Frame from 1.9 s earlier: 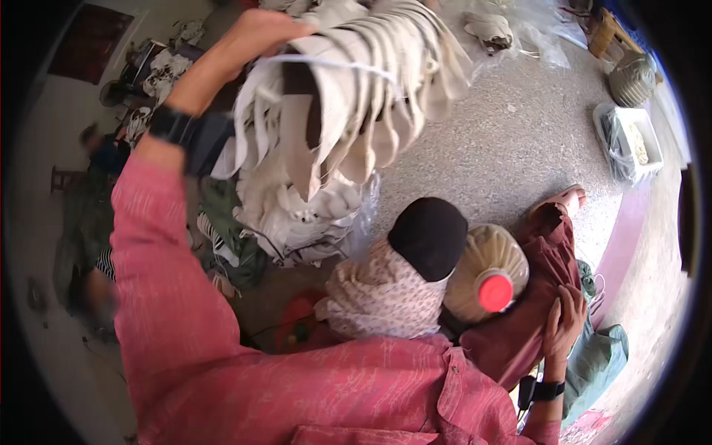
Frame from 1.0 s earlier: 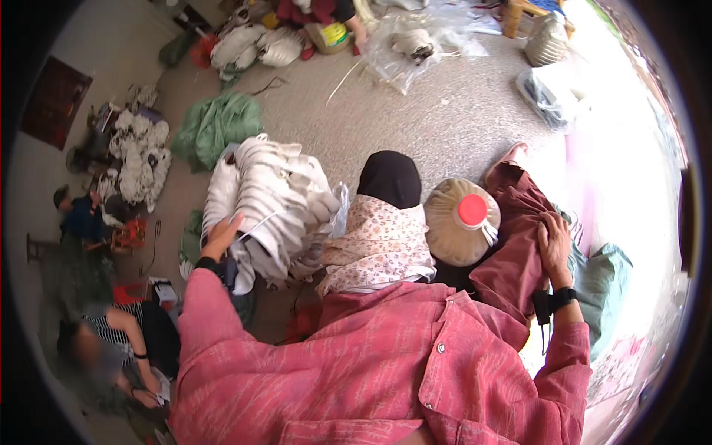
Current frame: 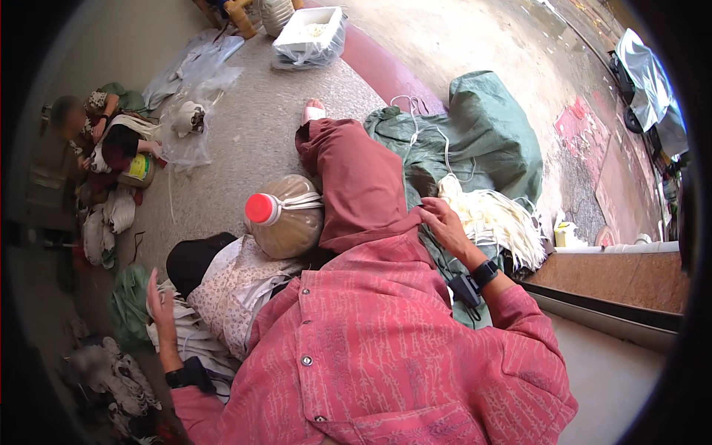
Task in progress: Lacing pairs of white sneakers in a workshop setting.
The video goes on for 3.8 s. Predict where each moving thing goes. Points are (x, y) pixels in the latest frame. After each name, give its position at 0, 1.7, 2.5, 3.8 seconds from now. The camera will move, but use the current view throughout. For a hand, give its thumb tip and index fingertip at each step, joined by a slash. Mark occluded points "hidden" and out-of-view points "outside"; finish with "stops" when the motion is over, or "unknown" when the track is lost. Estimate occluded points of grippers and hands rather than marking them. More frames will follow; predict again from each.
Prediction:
bundle of white shoelaces: (495, 220) (498, 219) (417, 176) (374, 242)
left hand: (169, 290)/(156, 271) (201, 250)/(187, 244) (189, 216)/(183, 207) (365, 212)/(368, 186)
right hand: (422, 215)/(419, 201) (517, 210)/(512, 205) (355, 190)/(324, 195) (389, 177)/(392, 183)

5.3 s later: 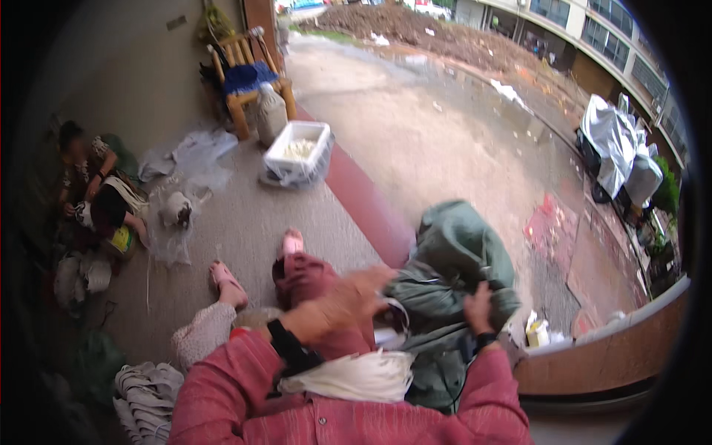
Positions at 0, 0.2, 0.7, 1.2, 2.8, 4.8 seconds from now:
green woven sack: (451, 284) (456, 301) (460, 292) (456, 288) (438, 293) (460, 291)
left hand: (384, 304)/(393, 276) (335, 296)/(336, 275) (336, 300)/(338, 285) (336, 300)/(338, 283) (320, 301)/(321, 285) (347, 300)/(342, 284)
right hand: (470, 297)/(481, 283) (516, 335)/(517, 333) (424, 322)/(420, 318) (463, 297)/(473, 283) (453, 254)/(461, 245) (516, 267)/(505, 266)

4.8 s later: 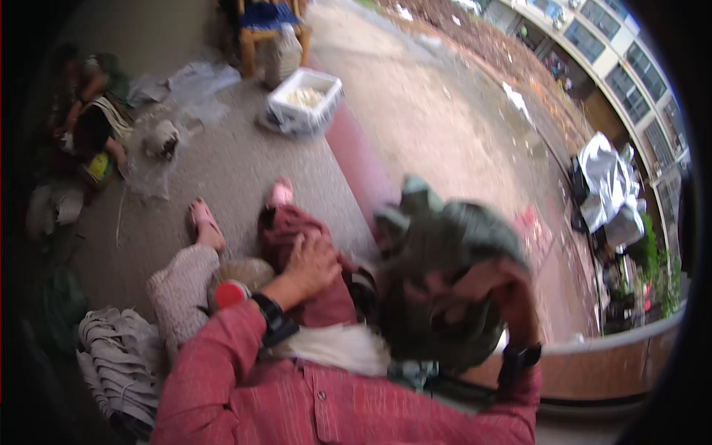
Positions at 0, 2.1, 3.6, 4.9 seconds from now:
green woven sack: (445, 278) (449, 257) (461, 284) (440, 308)
large bundle of white and brown shoe uppers: hidden (372, 246) (350, 256) (342, 237)
left hand: (337, 268)/(334, 251) (370, 270)/(371, 269) (303, 158)/(297, 177) (334, 198)/(330, 208)
right hand: (509, 268)/(499, 265) (391, 305)/(403, 289) (545, 310)/(546, 306) (424, 380)/(425, 372)

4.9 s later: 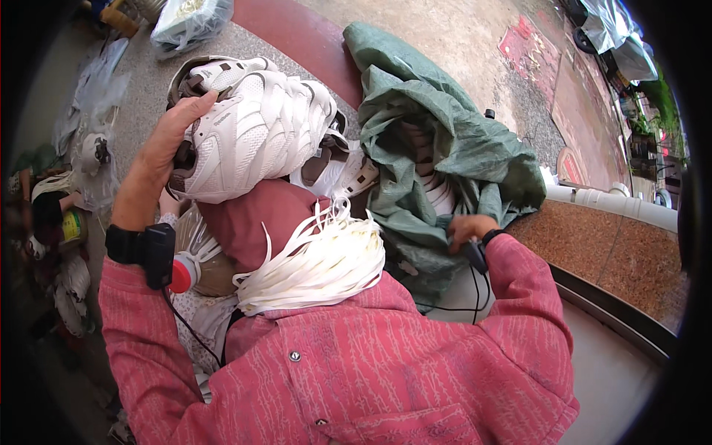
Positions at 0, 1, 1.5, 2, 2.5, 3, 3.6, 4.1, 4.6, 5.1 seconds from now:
green woven sack: (445, 156) (432, 144) (418, 153) stops
large bundle of white and brown shoe uppers: (256, 128) (237, 123) (238, 114) (223, 116) (256, 123) (270, 127) (271, 130) (269, 130) (275, 129) (285, 123)
small bundle of white and brown shoe uppers: (334, 165) (334, 165) (324, 154) (354, 108) (499, 73) (477, 161) (477, 164) (475, 163) (478, 169) (484, 157)
left hand: (207, 94)/(219, 105) (176, 99)/(203, 105) (156, 108)/(189, 103) (158, 112)/(190, 101) (249, 92)/(243, 121) (274, 90)/(269, 112) (282, 92)/(277, 119) (284, 94)/(276, 119) (283, 98)/(276, 118) (248, 81)/(260, 93)
right hand: (453, 248)/(453, 234) (420, 189)/(427, 179) (348, 151)/(355, 157) (432, 72)/(420, 86) (603, 125)/(587, 107) (490, 184)/(490, 184) (485, 179)/(488, 169) (456, 188)/(469, 183) (470, 197)/(475, 192) (395, 156)/(392, 149)

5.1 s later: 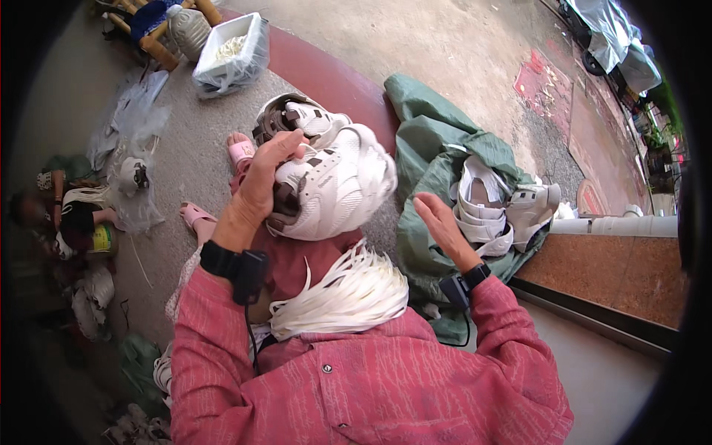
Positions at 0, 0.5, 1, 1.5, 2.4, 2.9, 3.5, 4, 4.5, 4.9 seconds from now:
large bundle of white and brown shoe uppers: (325, 172) (355, 150) (343, 159) (334, 151) (340, 155) (322, 164) (335, 176) (363, 164) (366, 150) (403, 146)
left hand: (294, 134)/(304, 146) (360, 254)/(362, 226) (283, 237)/(277, 209) (300, 212)/(287, 207) (295, 208)/(284, 206) (295, 210)/(294, 167) (308, 226)/(296, 209) (318, 208)/(310, 184) (308, 204)/(296, 169) (308, 211)/(299, 195)
right hand: (419, 203)/(416, 197) (415, 145)/(413, 132) (393, 208)/(394, 179) (333, 155)/(334, 141) (331, 135)/(343, 135) (316, 211)/(312, 202) (345, 174)/(338, 171) (381, 173)/(385, 174) (390, 147)/(393, 152) (444, 149)/(456, 158)

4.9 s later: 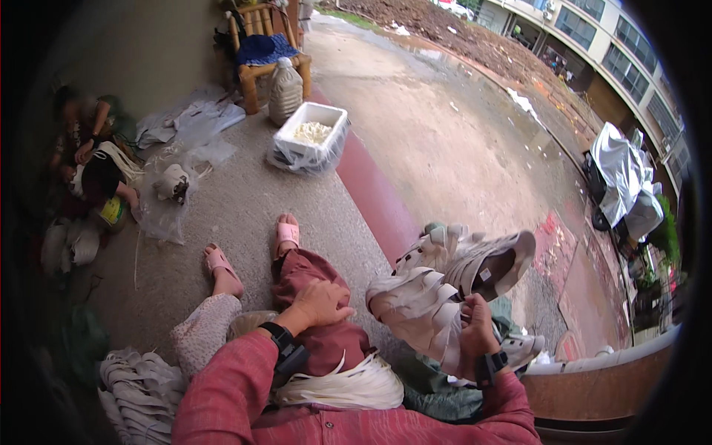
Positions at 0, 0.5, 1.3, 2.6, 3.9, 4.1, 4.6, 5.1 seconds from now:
large bundle of white and brown shoe uppers: (445, 287) (427, 308) (440, 311) (440, 311) (440, 311) (440, 311) (407, 293) (406, 298)
left hand: (351, 312)/(346, 296) (344, 301)/(338, 289) (340, 298)/(335, 288) (341, 294)/(336, 287) (348, 295)/(341, 287) (340, 296)/(333, 287) (334, 293)/(331, 287) (341, 292)/(339, 287)
right hand: (467, 294)/(474, 303) (436, 328)/(427, 330) (429, 345)/(428, 340) (462, 337)/(459, 339) (574, 324)/(572, 326) (502, 308)/(515, 298) (441, 267)/(456, 251) (430, 287)/(443, 275)

